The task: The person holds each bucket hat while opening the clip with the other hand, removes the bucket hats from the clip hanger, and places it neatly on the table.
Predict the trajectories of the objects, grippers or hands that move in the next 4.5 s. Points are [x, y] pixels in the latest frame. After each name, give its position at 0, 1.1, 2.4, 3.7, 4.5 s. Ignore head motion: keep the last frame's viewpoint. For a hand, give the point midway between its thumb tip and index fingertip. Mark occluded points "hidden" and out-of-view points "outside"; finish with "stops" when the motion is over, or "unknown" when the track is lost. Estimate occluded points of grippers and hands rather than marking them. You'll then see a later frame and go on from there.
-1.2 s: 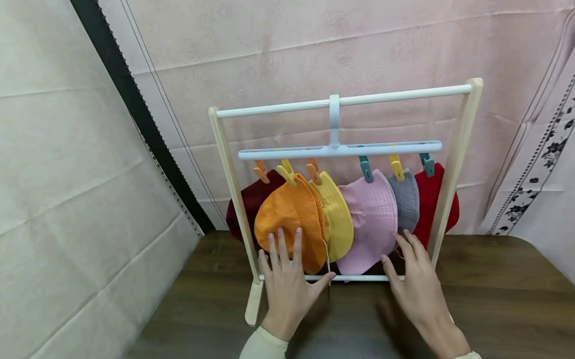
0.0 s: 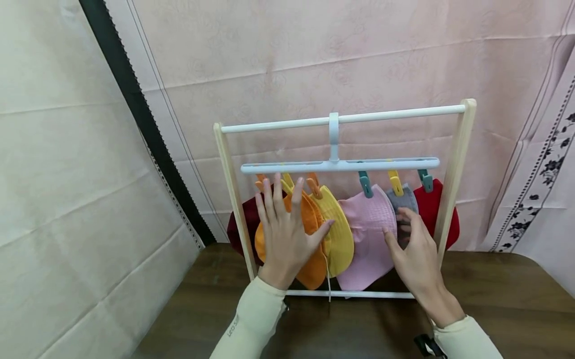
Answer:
light blue clip hanger: [337, 166] [333, 164] [306, 168] [295, 166] [293, 165]
bright red bucket hat: [434, 213] [432, 209] [396, 239] [389, 230] [387, 234]
left hand: [316, 201] [311, 175] [311, 176] [337, 168] [374, 179]
right hand: [390, 222] [415, 195] [390, 198] [391, 194] [387, 194]

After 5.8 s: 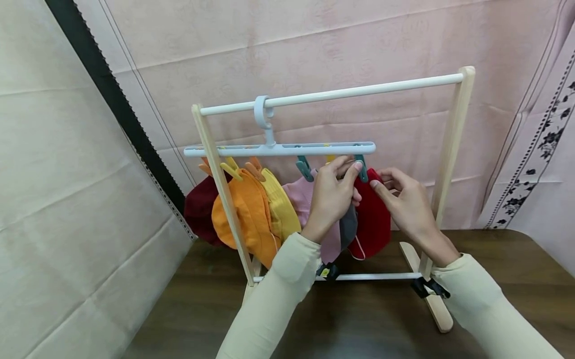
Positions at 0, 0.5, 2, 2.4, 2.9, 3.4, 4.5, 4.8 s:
bright red bucket hat: [372, 217] [369, 218] [389, 221] [395, 220] [403, 220] [398, 223] [404, 238] [407, 249]
left hand: [358, 159] [356, 159] [362, 160] [383, 183] [382, 210] [389, 249] [392, 284] [387, 304]
right hand: [370, 179] [369, 179] [391, 178] [404, 174] [418, 172] [413, 174] [414, 174] [405, 181]

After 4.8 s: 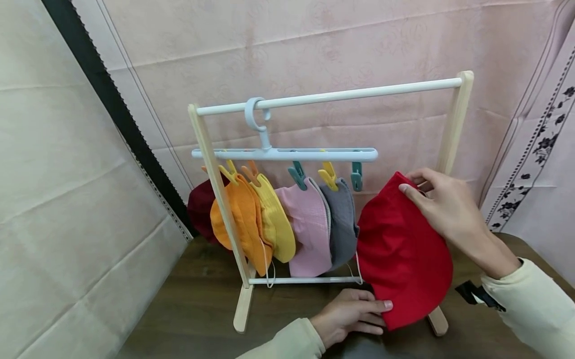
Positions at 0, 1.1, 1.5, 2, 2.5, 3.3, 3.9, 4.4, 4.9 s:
bright red bucket hat: [403, 252] [391, 268] [380, 276] [381, 280] [379, 283] stops
left hand: [383, 307] [373, 315] [367, 325] [367, 332] [366, 330] [374, 320] stops
right hand: [403, 184] [386, 209] [382, 213] [391, 217] [384, 225] [365, 254] [363, 263] [364, 262] [364, 255]

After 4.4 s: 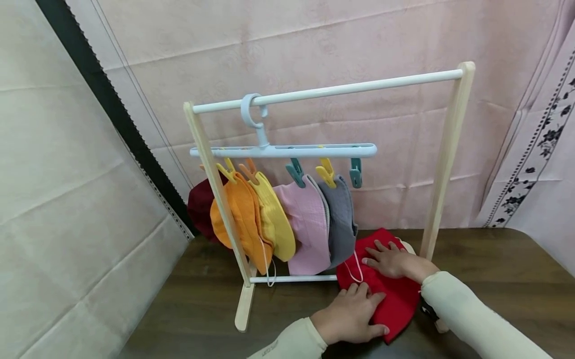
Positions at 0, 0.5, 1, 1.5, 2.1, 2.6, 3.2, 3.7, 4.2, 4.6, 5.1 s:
light blue clip hanger: [271, 152] [271, 152] [271, 152] [271, 152] [274, 152] [283, 150] [309, 146] [309, 146] [315, 145] [317, 146] [323, 145]
left hand: [385, 318] [380, 318] [360, 269] [316, 225] [251, 165] [241, 157] [249, 155] [256, 154] [262, 154] [260, 153] [255, 152]
right hand: [366, 259] [366, 253] [361, 205] [348, 190] [359, 148] [369, 143] [401, 129] [361, 142] [322, 145] [315, 148] [322, 148]

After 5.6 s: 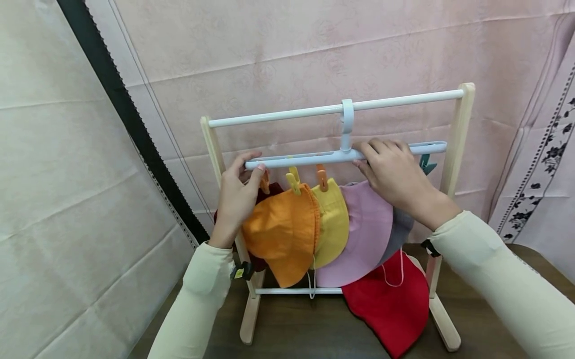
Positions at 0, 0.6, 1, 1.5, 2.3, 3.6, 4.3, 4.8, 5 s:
light blue clip hanger: [347, 156] [369, 154] [387, 151] [402, 150] [407, 151] [406, 150] [412, 153] [407, 150] [407, 150]
maroon bucket hat: [261, 199] [261, 199] [261, 199] [261, 199] [302, 242] [304, 249] [292, 250] [275, 248] [273, 249]
left hand: [261, 158] [286, 174] [307, 182] [312, 195] [313, 225] [314, 227] [292, 230] [269, 217] [266, 216]
right hand: [353, 156] [373, 151] [328, 176] [340, 176] [348, 187] [325, 195] [335, 191] [316, 258] [302, 272]

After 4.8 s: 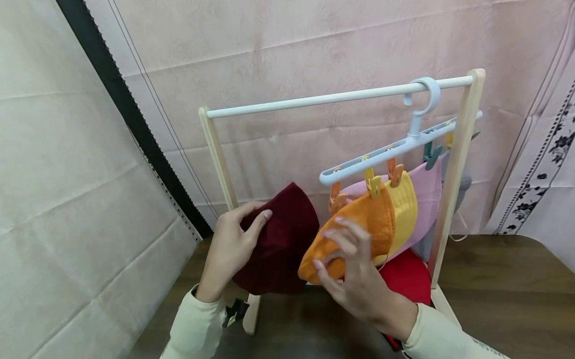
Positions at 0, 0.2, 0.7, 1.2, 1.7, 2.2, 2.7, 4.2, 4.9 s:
maroon bucket hat: [277, 241] [274, 242] [262, 237] [265, 230] [273, 244] [282, 253] [293, 263] [305, 288] [303, 291]
left hand: [270, 210] [267, 210] [257, 206] [251, 203] [249, 205] [266, 214] [276, 229] [291, 253] [300, 267]
right hand: [317, 251] [303, 265] [305, 245] [297, 245] [301, 276] [302, 282] [313, 276] [331, 304] [321, 314]

